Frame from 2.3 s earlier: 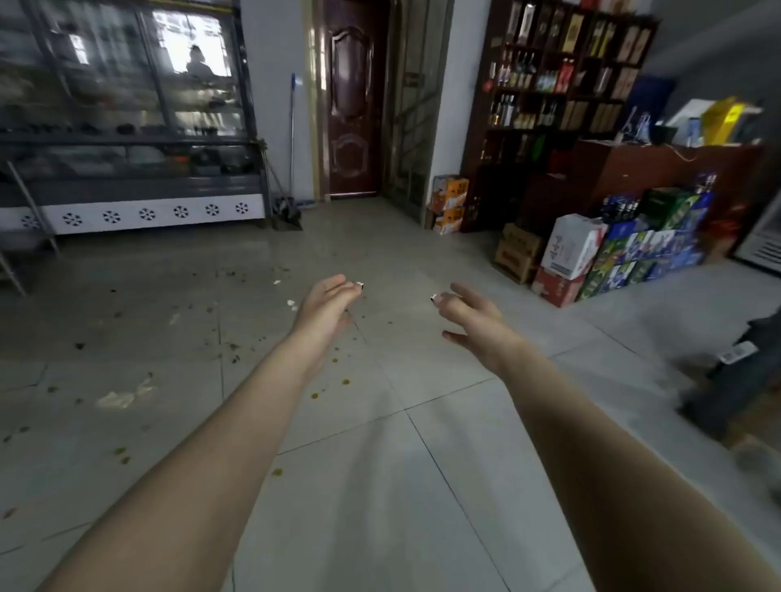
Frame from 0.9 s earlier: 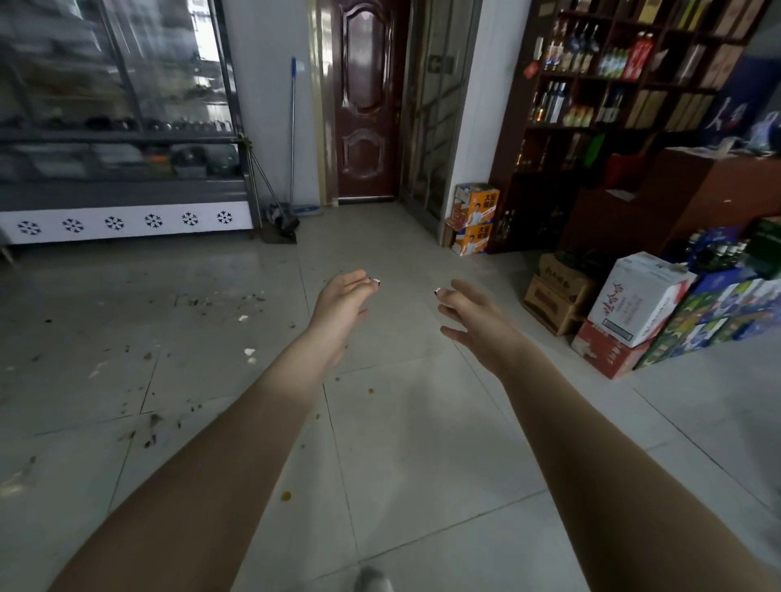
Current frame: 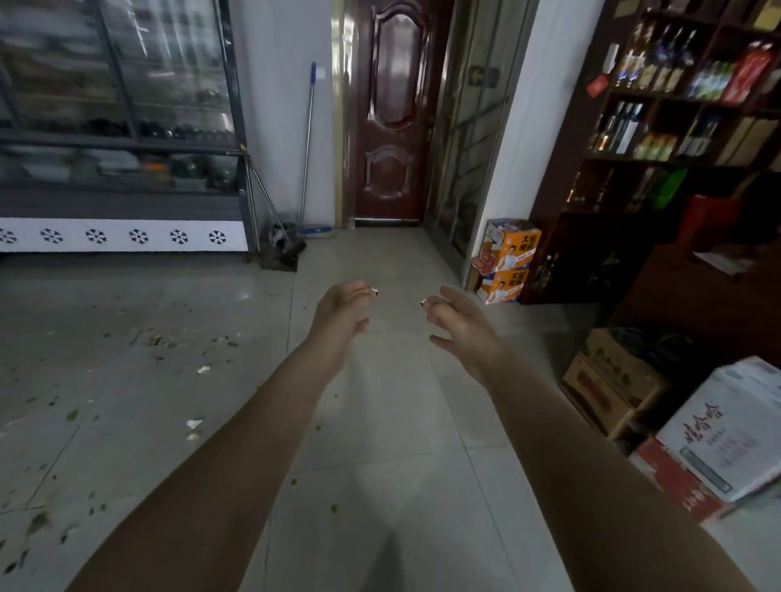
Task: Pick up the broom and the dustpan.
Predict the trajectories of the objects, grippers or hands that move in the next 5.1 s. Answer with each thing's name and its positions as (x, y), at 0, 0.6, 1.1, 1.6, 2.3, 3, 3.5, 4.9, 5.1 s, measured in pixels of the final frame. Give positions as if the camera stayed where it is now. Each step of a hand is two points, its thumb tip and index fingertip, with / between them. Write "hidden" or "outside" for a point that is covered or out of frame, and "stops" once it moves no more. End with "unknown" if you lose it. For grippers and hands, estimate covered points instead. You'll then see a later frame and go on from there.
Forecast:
grey long-handled dustpan: (278, 259) (278, 259) (278, 259) (278, 259) (278, 259) (278, 259) (278, 259) (278, 259) (266, 159)
left hand: (373, 293)/(368, 284) (401, 218)/(396, 213) (387, 175)/(383, 172) (387, 158)/(384, 156) (354, 143)/(350, 142) (319, 132)/(318, 129) (286, 134)/(284, 133) (245, 147)/(238, 147) (239, 150)/(236, 149)
right hand: (423, 300)/(436, 287) (431, 223)/(436, 221) (414, 180)/(419, 180) (410, 160)/(410, 162) (367, 143)/(366, 145) (327, 133)/(326, 134) (291, 136)/(289, 140) (244, 154)/(239, 155) (243, 155)/(245, 154)

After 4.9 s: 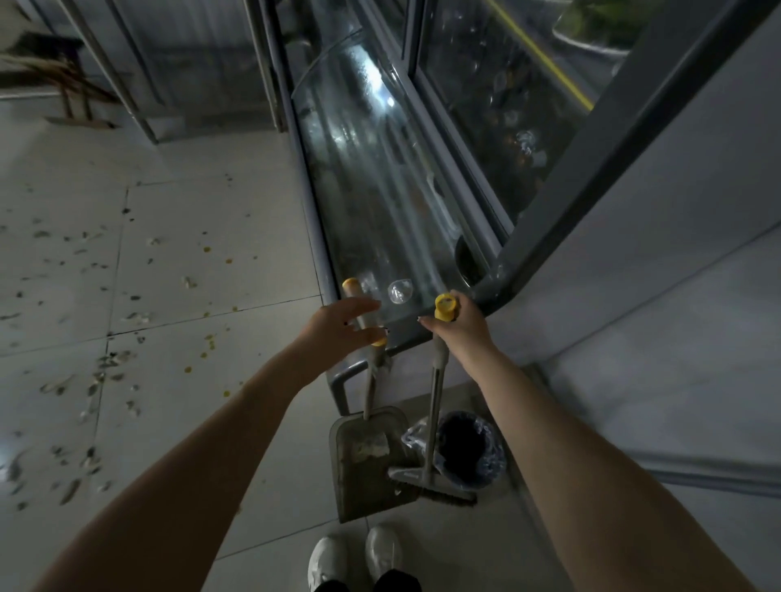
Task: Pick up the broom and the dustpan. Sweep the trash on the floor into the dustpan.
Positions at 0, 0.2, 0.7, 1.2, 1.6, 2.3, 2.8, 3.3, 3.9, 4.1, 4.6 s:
grey broom with yellow handle tip: (436, 403) (433, 405) (437, 416) (437, 439) (435, 460) (424, 486) (341, 576) outside outside outside outside
grey long-handled dustpan: (370, 458) (366, 449) (364, 441) (356, 478) (330, 524) outside outside outside hidden hidden hidden
left hand: (381, 330)/(379, 302) (355, 315)/(371, 297) (368, 337)/(383, 314) (368, 370)/(362, 369) (342, 452)/(335, 424) (231, 543)/(216, 549) outside unknown
right hand: (418, 318)/(443, 294) (415, 317)/(425, 320) (417, 328)/(428, 353) (421, 346)/(431, 377) (414, 362)/(422, 404) (379, 484)/(412, 549) outside unknown

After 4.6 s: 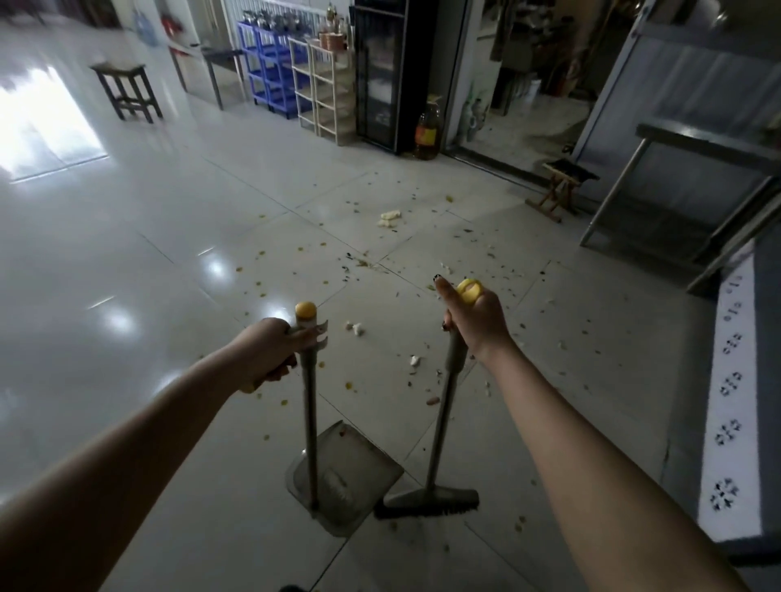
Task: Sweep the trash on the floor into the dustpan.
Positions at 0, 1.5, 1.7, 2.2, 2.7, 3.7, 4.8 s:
grey broom with yellow handle tip: (448, 397) (380, 195) (371, 201) (358, 214) (355, 218) (355, 242) (360, 249)
grey long-handled dustpan: (340, 474) (319, 225) (315, 218) (303, 217) (298, 218) (298, 220) (288, 208)
left hand: (323, 330)/(303, 355) (318, 179)/(308, 184) (320, 178)/(309, 182) (316, 184)/(306, 189) (312, 187)/(301, 191) (308, 186)/(299, 191) (295, 181)/(290, 181)
right hand: (435, 278)/(450, 312) (375, 171)/(384, 171) (370, 188)/(374, 184) (362, 204)/(368, 208) (377, 206)/(368, 209) (358, 244)/(355, 240) (358, 259)/(361, 261)

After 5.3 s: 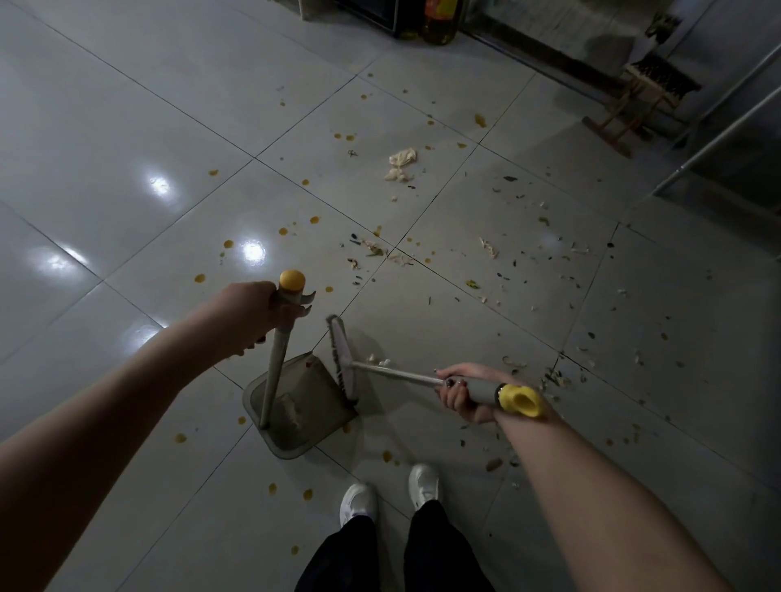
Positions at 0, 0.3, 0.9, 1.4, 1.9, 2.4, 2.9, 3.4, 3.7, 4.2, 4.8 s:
grey broom with yellow handle tip: (415, 378) (445, 375) (517, 350) (535, 340) (527, 265) (398, 169) (364, 148) (370, 150) (412, 164) (387, 151) (352, 150)
grey long-handled dustpan: (297, 403) (330, 392) (415, 355) (430, 343) (403, 285) (310, 168) (298, 114) (303, 87) (305, 86) (269, 96) (243, 104)
left hand: (300, 304)/(281, 317) (319, 298)/(300, 308) (397, 271)/(382, 270) (419, 255)/(395, 255) (377, 186)/(364, 187) (307, 93)/(290, 109) (295, 60)/(278, 68) (315, 40)/(298, 56) (328, 35)/(311, 52) (295, 39)/(273, 51) (275, 49)/(254, 66)
right hand: (430, 379)/(438, 389) (458, 372)/(461, 381) (528, 347)/(535, 357) (545, 338)/(552, 346) (536, 260)/(543, 265) (410, 166)/(411, 166) (371, 144)/(369, 152) (376, 158)/(381, 157) (421, 170)/(424, 169) (394, 157)/(394, 161) (360, 157)/(361, 154)

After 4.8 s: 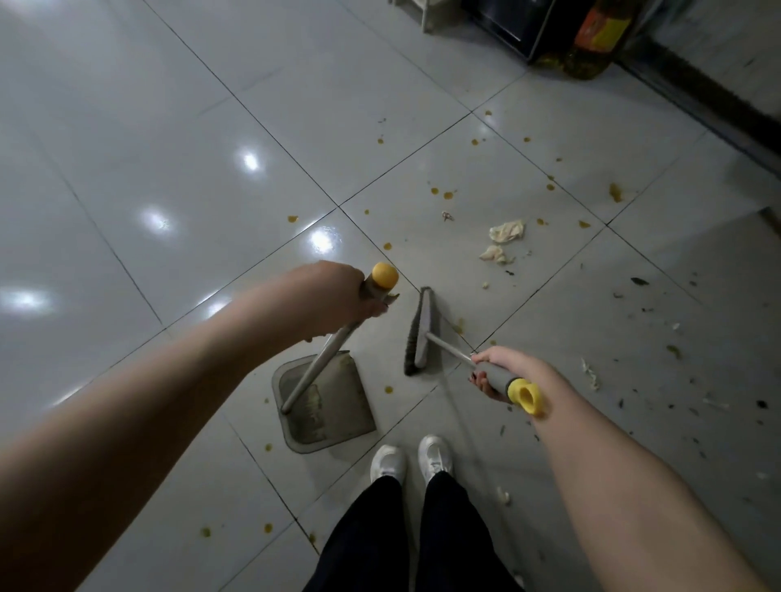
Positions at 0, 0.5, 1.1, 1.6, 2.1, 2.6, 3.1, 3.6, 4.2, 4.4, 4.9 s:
grey broom with yellow handle tip: (461, 356) (483, 346) (622, 442) (653, 447) (683, 499) (700, 411) (601, 228) (532, 166) (562, 183) (578, 173) (600, 202)
grey long-handled dustpan: (322, 400) (364, 390) (503, 378) (566, 409) (592, 427) (614, 364) (546, 201) (504, 123) (519, 89) (533, 81) (551, 92)
large crumpled tissue: (506, 231) (506, 231) (506, 231) (506, 231) (506, 231) (506, 231) (506, 231) (506, 231) (528, 203) (547, 190) (590, 153)
left hand: (387, 301)/(351, 313) (428, 298)/(393, 308) (563, 298)/(538, 301) (649, 343)/(604, 337) (677, 345)/(627, 336) (705, 244)/(642, 243) (606, 101)/(561, 115) (537, 51)/(505, 65) (543, 35)/(524, 34) (560, 25)/(541, 22) (599, 37)/(566, 47)
right hand: (469, 364)/(473, 376) (491, 348)/(491, 367) (633, 448)/(638, 470) (663, 456)/(667, 475) (702, 514)/(703, 534) (714, 419)/(717, 440) (602, 230)/(611, 246) (530, 173)/(533, 179) (568, 190)/(567, 199) (584, 180)/(589, 186) (608, 211)/(610, 216)

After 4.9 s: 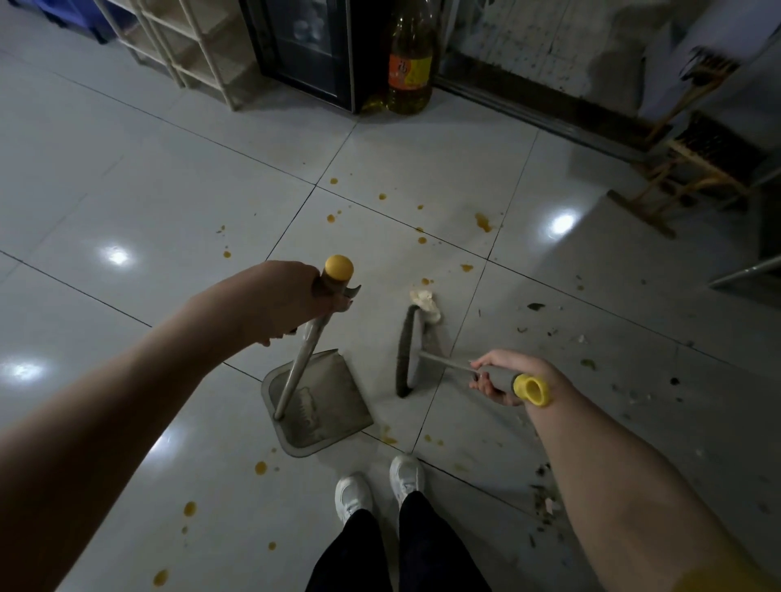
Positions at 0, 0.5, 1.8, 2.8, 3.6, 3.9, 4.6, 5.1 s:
grey broom with yellow handle tip: (456, 365) (531, 387) (554, 332) (619, 416) (698, 416) (710, 383) (741, 419) (725, 365)
grey long-handled dustpan: (315, 402) (358, 424) (527, 393) (542, 462) (675, 393) (706, 379) (744, 396) (769, 398)
large crumpled tissue: (426, 305) (478, 325) hidden (607, 359) (698, 361) (709, 351) (714, 383) (721, 410)
small crumpled tissue scrap: (399, 347) (399, 347) (399, 347) hidden (629, 413) (701, 421) stops
left hand: (350, 299)/(317, 312) (394, 316)/(359, 326) (527, 283)/(501, 296) (567, 333)/(529, 342) (721, 300)/(680, 308) (744, 293)/(696, 295) outside/(747, 312) outside/(770, 322)
right hand: (467, 371)/(471, 386) (544, 391)/(546, 409) (567, 337)/(572, 351) (634, 422)/(637, 440) (710, 422)/(713, 439) (725, 394)/(728, 409) (759, 430)/(753, 444) (739, 376)/(727, 383)

